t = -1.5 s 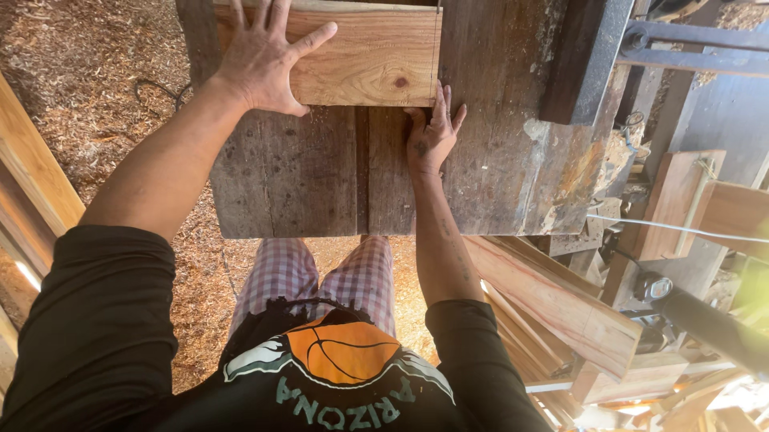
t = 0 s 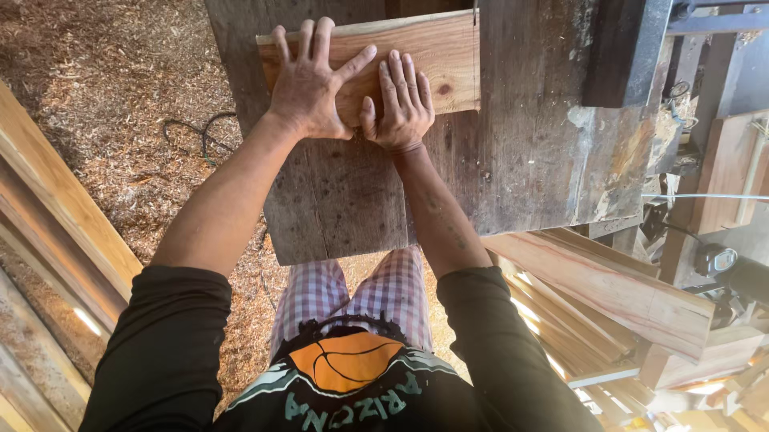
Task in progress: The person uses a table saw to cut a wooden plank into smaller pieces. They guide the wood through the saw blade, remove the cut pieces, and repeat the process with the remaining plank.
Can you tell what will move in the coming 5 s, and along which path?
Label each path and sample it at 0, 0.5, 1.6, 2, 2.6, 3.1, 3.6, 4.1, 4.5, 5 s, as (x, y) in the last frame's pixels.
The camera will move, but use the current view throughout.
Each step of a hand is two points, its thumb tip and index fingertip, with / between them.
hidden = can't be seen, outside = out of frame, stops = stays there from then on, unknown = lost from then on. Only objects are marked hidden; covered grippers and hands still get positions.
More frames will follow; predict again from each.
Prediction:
short wooden board with a knot: (373, 72) (369, 61) (367, 43) (366, 35) (364, 21) (364, 8) (351, 17) (347, 142) (337, 146) (336, 140)
thin wooden offcut sliver: hidden hidden hidden (478, 27) (481, 11) outside outside outside outside (504, 68)
left hand: (344, 135)/(369, 49) (343, 129)/(367, 38) (343, 113)/(368, 20) (344, 106)/(371, 11) (338, 90)/outside (346, 76)/outside unknown
right hand: (372, 95)/(386, 62) (372, 84)/(384, 51) (371, 64)/(380, 27) (372, 55)/(381, 17) (374, 43)/(381, 1) (373, 15)/outside (371, 28)/outside outside outside (483, 75)/(481, 81)

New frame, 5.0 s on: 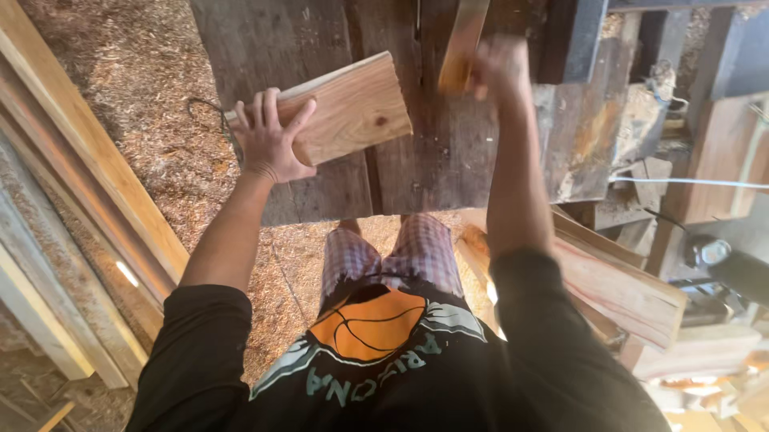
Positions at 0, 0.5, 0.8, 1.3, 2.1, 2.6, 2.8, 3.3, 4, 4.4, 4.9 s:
short wooden board with a knot: (324, 116) (319, 97) (325, 81) (332, 150) (579, 353) (641, 350) (684, 363) stops
long pale plank with red grain: (589, 278) (589, 278) (589, 278) (589, 278) (589, 278) (589, 278) (589, 278) (589, 278) (522, 367) (305, 306) (328, 225)
left hand: (310, 173)/(311, 105) (298, 153)/(297, 81) (298, 133)/(296, 56) (310, 180)/(310, 117) (473, 331)/(523, 289) (364, 242)/(359, 200) (335, 254)/(324, 220) (490, 274)/(541, 279) (452, 356)/(481, 313) (132, 395)/(123, 345) (162, 303)/(180, 293)
right hand: (463, 54)/(463, 60) (523, 173)/(502, 141) (426, 260)/(436, 251) (417, 281)/(430, 275) (527, 331)/(535, 317) (672, 340)/(688, 341) (599, 272)/(635, 268) (499, 268)/(521, 259) (461, 266)/(425, 262) (478, 261)/(456, 230) (425, 175)/(411, 168)

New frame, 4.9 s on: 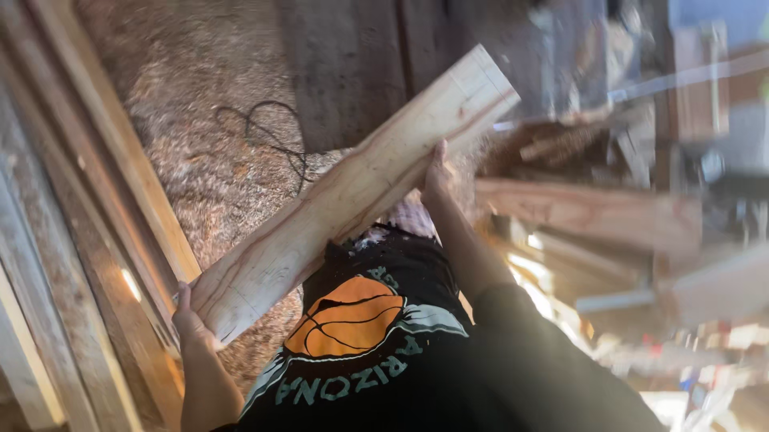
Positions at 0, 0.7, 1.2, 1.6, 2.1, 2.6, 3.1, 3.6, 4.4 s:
long pale plank with red grain: (354, 192) (360, 141) (329, 142) (283, 105) (278, 77) (284, 65) (281, 61) (284, 57) (285, 49)
left hand: (180, 282)/(197, 280) (176, 164)/(182, 173) (236, 171)/(248, 182) (187, 122)/(203, 142) (154, 81)/(178, 100) (145, 54)/(161, 89) (143, 48)/(158, 89) (144, 45)/(159, 85) (143, 40)/(155, 81)
right hand: (444, 135)/(426, 147) (502, 99)/(537, 75) (464, 109)/(483, 90) (380, 83)/(395, 55) (370, 68)/(389, 39) (373, 67)/(393, 39) (378, 59)/(388, 34) (384, 55)/(390, 32) (386, 41)/(389, 18)

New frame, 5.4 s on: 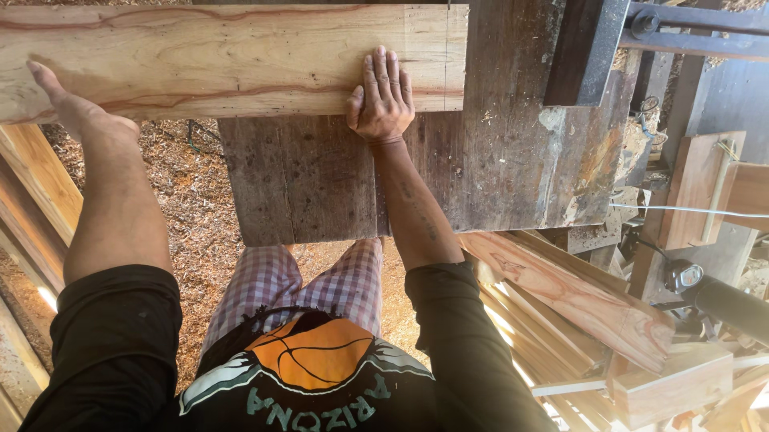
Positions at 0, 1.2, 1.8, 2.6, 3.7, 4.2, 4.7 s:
long pale plank with red grain: (232, 60) (234, 56) (237, 55) (232, 46) (229, 33) (227, 27) (224, 19)
small pale offcut strip: hidden (466, 46) (468, 42) (473, 32) (479, 13) (482, 4) outside
left hand: (9, 46)/(48, 83) (16, 39)/(57, 74) (11, 30)/(55, 69) (6, 13)/(59, 58) outside/(51, 37) outside/(49, 29) outside/(60, 18)

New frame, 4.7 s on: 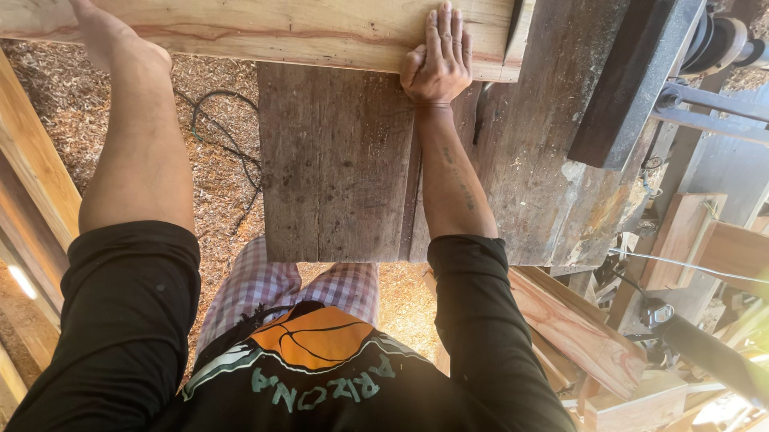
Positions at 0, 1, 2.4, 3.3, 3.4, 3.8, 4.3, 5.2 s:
long pale plank with red grain: (264, 26) (218, 177) (215, 191) (214, 161) (219, 162) (233, 189) (305, 168) (289, 152)
small pale offcut strip: (519, 34) (503, 19) outside hidden hidden hidden hidden hidden
left hand: outside (93, 160)/(119, 173) (106, 192)/(127, 215) (115, 162)/(133, 175) (120, 167)/(106, 198) (138, 189)/(148, 190) (192, 169)/(214, 187) (199, 134)/(228, 156)
right hand: (427, 29)/outside (570, 138)/(633, 152) (502, 16)/(510, 29) outside outside (614, 71)/(633, 52) (608, 38)/(634, 8) (508, 182)/(534, 145)

